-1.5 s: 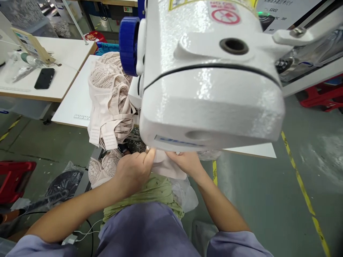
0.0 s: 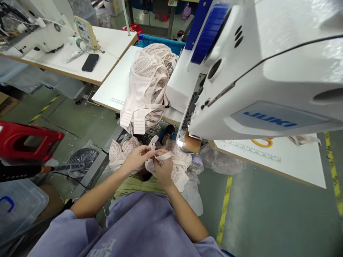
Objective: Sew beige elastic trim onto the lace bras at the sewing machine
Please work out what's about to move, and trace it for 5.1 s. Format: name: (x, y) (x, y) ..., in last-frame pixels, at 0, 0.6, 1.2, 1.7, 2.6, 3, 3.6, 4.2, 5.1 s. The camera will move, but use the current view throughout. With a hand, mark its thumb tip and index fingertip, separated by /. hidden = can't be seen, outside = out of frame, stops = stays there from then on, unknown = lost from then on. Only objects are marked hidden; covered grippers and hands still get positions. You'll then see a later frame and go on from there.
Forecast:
beige lace bra: (170, 164) (166, 170) (172, 166) (173, 163) (179, 168) (174, 166) (176, 164) (174, 163) (174, 168)
red and yellow scissors: (262, 142) (262, 142) (262, 142) (262, 142) (258, 131) (242, 175) (180, 175) (178, 176) (228, 168)
left hand: (155, 151)/(154, 153) (161, 157)/(158, 167) (164, 161)/(160, 168) (166, 162)/(165, 170) (170, 158)/(166, 165) (166, 151)/(165, 158) (164, 158)/(168, 164) (171, 155)/(169, 161) (158, 149)/(161, 150)
right hand: (154, 154)/(153, 155) (167, 159)/(162, 155) (170, 163)/(166, 162) (169, 167)/(169, 169) (262, 132)/(256, 124) (237, 178)/(240, 171) (179, 180)/(180, 170) (176, 183)/(179, 170) (223, 167)/(226, 163)

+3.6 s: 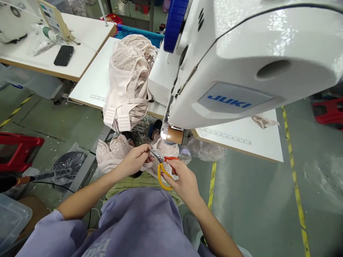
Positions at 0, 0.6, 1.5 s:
red and yellow scissors: (164, 167) (162, 169) (208, 155)
left hand: (150, 153)/(153, 158) (155, 149)/(154, 155) (142, 144)/(146, 145)
right hand: (166, 172)/(166, 162) (163, 175)/(164, 162) (204, 155)/(207, 151)

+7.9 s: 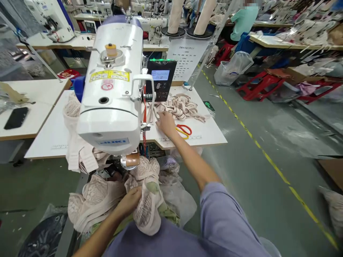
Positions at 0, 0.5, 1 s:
beige lace bra: (146, 200) (138, 207) (131, 223)
beige elastic strap: (160, 114) (158, 163) (149, 188)
left hand: (147, 187)/(146, 198) (138, 188)/(136, 194) (142, 205)/(132, 215)
right hand: (158, 123)/(158, 119) (155, 151)/(155, 150) (153, 173)/(155, 169)

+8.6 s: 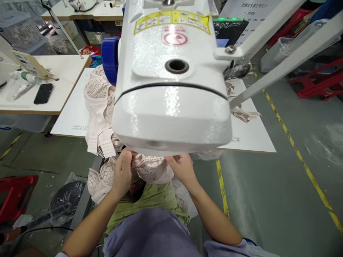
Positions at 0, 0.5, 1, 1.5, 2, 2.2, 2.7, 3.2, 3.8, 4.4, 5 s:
beige lace bra: (152, 168) (152, 166) (170, 202) (143, 201) (145, 189) (147, 192) (150, 187) (144, 176) (140, 174) (141, 174) (145, 175)
beige elastic strap: hidden hidden (167, 164) (99, 172) (93, 182) (141, 187) (146, 178) (146, 179) (149, 184) (148, 179) (154, 187)
left hand: (133, 153)/(137, 161) (127, 150)/(136, 154) (141, 172)/(151, 178) (54, 147)/(53, 155) (67, 158)/(66, 163) (136, 187)/(131, 193) (146, 186)/(144, 194) (141, 178)/(146, 174) (141, 185)/(144, 190) (146, 181)/(148, 180) (149, 189)/(148, 193)
right hand: (164, 152)/(164, 146) (157, 158)/(163, 147) (168, 182)/(164, 181) (162, 196)/(162, 200) (166, 180)/(169, 174) (146, 189)/(145, 189) (154, 180)/(157, 182) (147, 181)/(149, 181) (157, 183)/(160, 184) (151, 183)/(148, 181) (154, 187)/(153, 189)

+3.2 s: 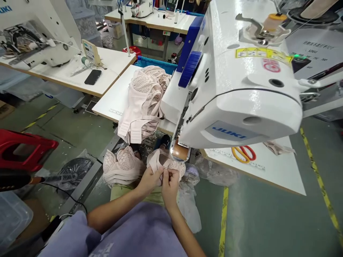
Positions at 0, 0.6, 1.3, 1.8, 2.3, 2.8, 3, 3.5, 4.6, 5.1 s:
beige lace bra: (163, 166) (164, 162) (165, 162) (168, 164) (169, 163) (171, 162) (172, 164) (177, 165) (173, 153) (169, 148)
beige elastic strap: (165, 168) (171, 172) (170, 168) (174, 176) (177, 177) (180, 173) (182, 176) (188, 176) (193, 151) (191, 153)
left hand: (163, 165)/(165, 165) (165, 169)/(164, 176) (170, 168)/(169, 169) (171, 175)/(168, 179) (172, 175)/(169, 176) (173, 173)/(168, 176) (176, 176)/(171, 180) (179, 174)/(171, 177) (168, 166)/(171, 139) (167, 163)/(176, 155)
right hand: (166, 171)/(166, 172) (179, 173)/(179, 176) (173, 171)/(170, 169) (174, 177)/(174, 177) (174, 177)/(173, 179) (183, 176)/(184, 174) (183, 180)/(186, 178) (182, 176)/(180, 176) (191, 156)/(192, 161) (189, 152)/(191, 158)

